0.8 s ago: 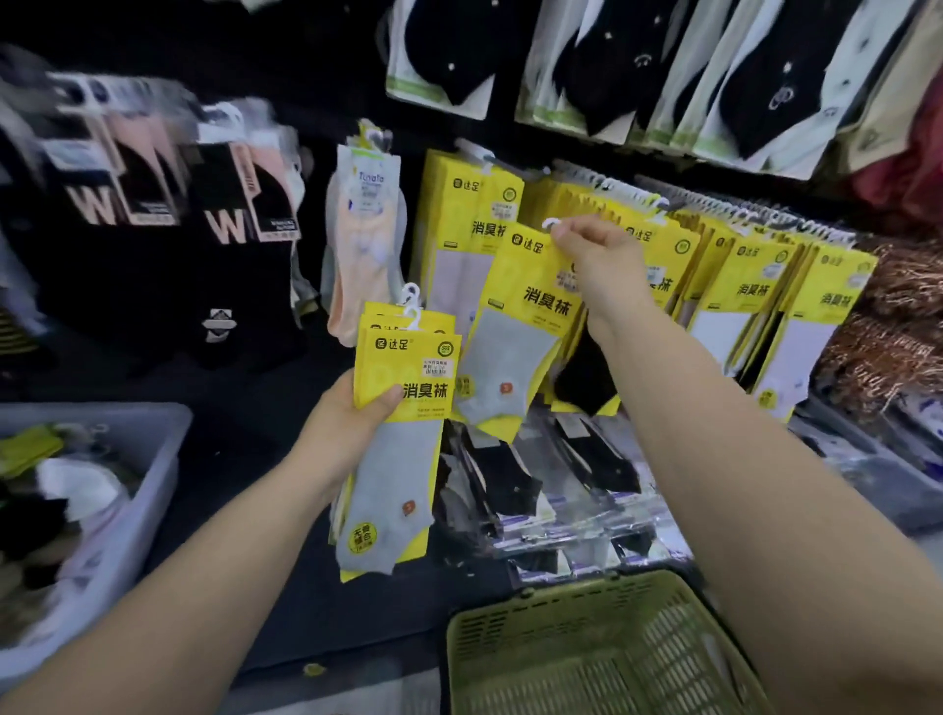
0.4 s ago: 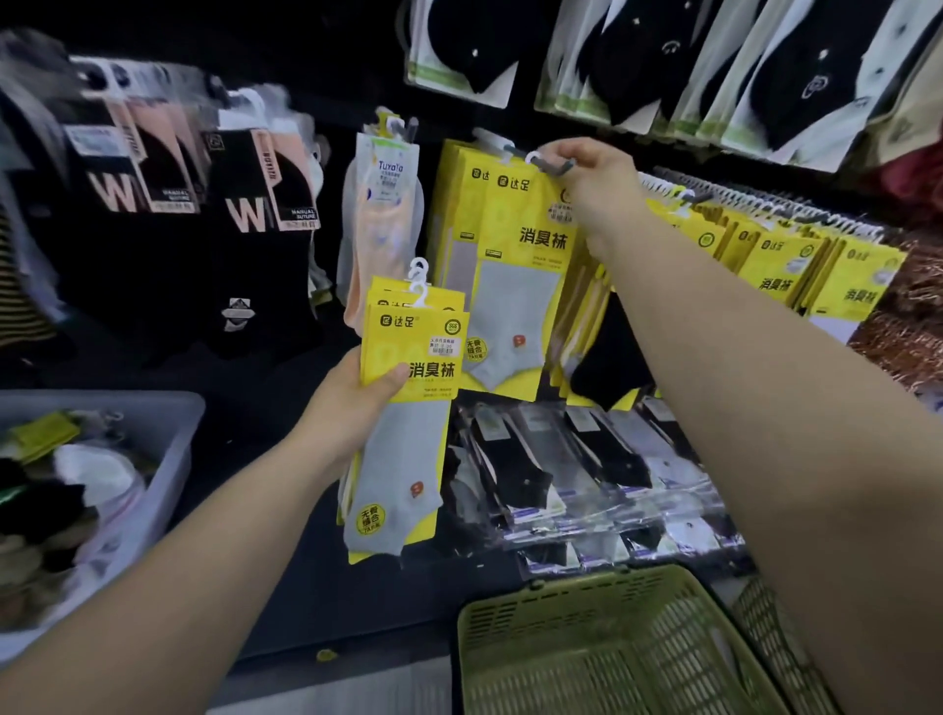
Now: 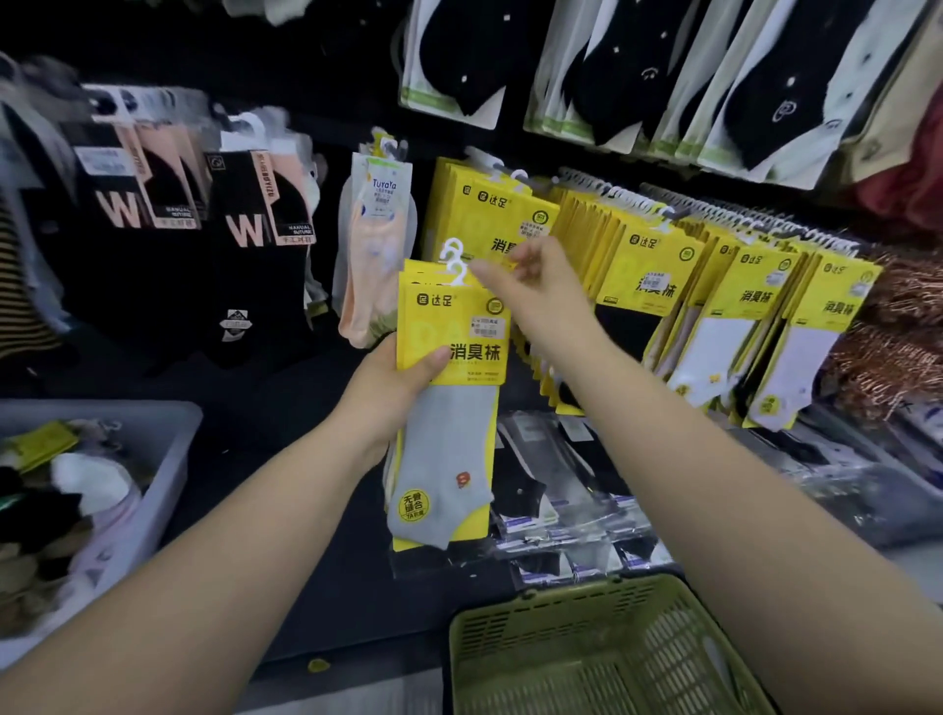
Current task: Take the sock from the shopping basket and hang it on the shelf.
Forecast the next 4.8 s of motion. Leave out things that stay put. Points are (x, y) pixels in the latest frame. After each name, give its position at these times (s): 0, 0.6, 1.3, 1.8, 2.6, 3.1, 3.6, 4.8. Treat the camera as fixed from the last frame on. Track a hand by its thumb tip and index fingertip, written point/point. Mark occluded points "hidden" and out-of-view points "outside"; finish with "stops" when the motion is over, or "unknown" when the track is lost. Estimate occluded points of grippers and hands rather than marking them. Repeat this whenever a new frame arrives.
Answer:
gray socks on yellow card: (445, 413) (537, 324) (491, 235) (491, 235) hidden hidden hidden hidden
cream socks on yellow card: hidden (428, 384) (421, 365) (526, 330) (509, 210) hidden hidden hidden
gray socks on yellow card: hidden hidden hidden (425, 345) (480, 346) (513, 308) (483, 288) (477, 277)
left hand: (451, 342)/(452, 327) (405, 323)/(423, 315) (403, 302)/(419, 292) (407, 285)/(431, 285) (461, 296)/(474, 286) (495, 306)/(490, 269) (476, 242)/(428, 216) (598, 263)/(561, 239)
right hand: (472, 261)/(506, 257) (555, 211)/(560, 196) (525, 211)/(535, 208) (558, 228)/(559, 213) (497, 246)/(510, 229) (533, 190)/(536, 183) (506, 214)/(549, 202) (621, 255)/(641, 249)

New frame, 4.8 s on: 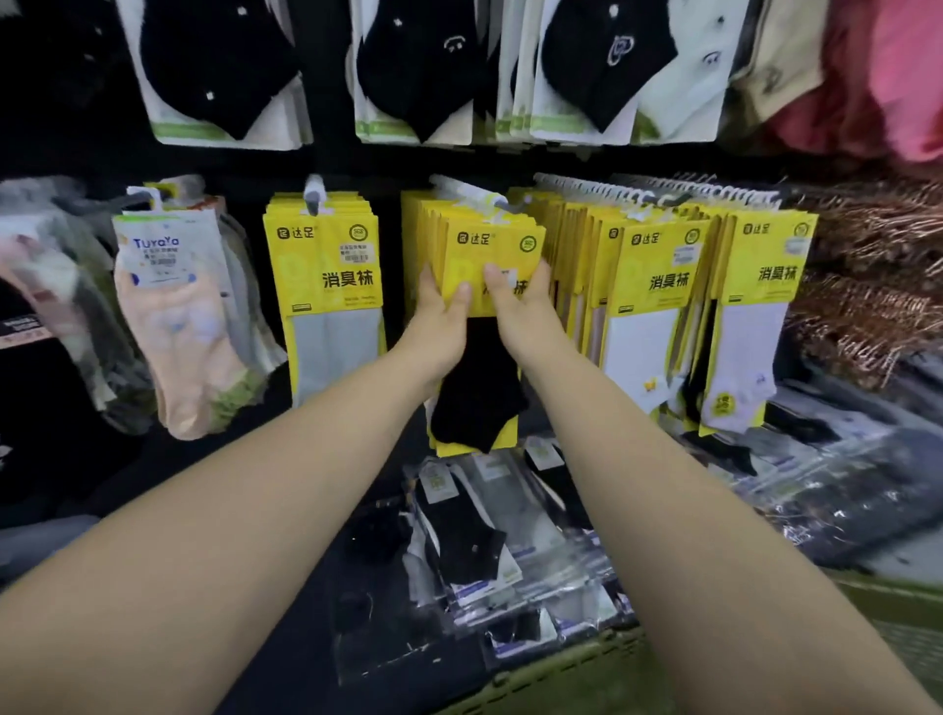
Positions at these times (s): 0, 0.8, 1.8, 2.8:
left hand: (465, 279)/(427, 257) (617, 297)/(596, 231) (683, 322)/(674, 247) (740, 326)/(699, 268)
right hand: (488, 264)/(524, 250) (631, 290)/(659, 232) (736, 315)/(741, 297) (746, 312)/(765, 317)

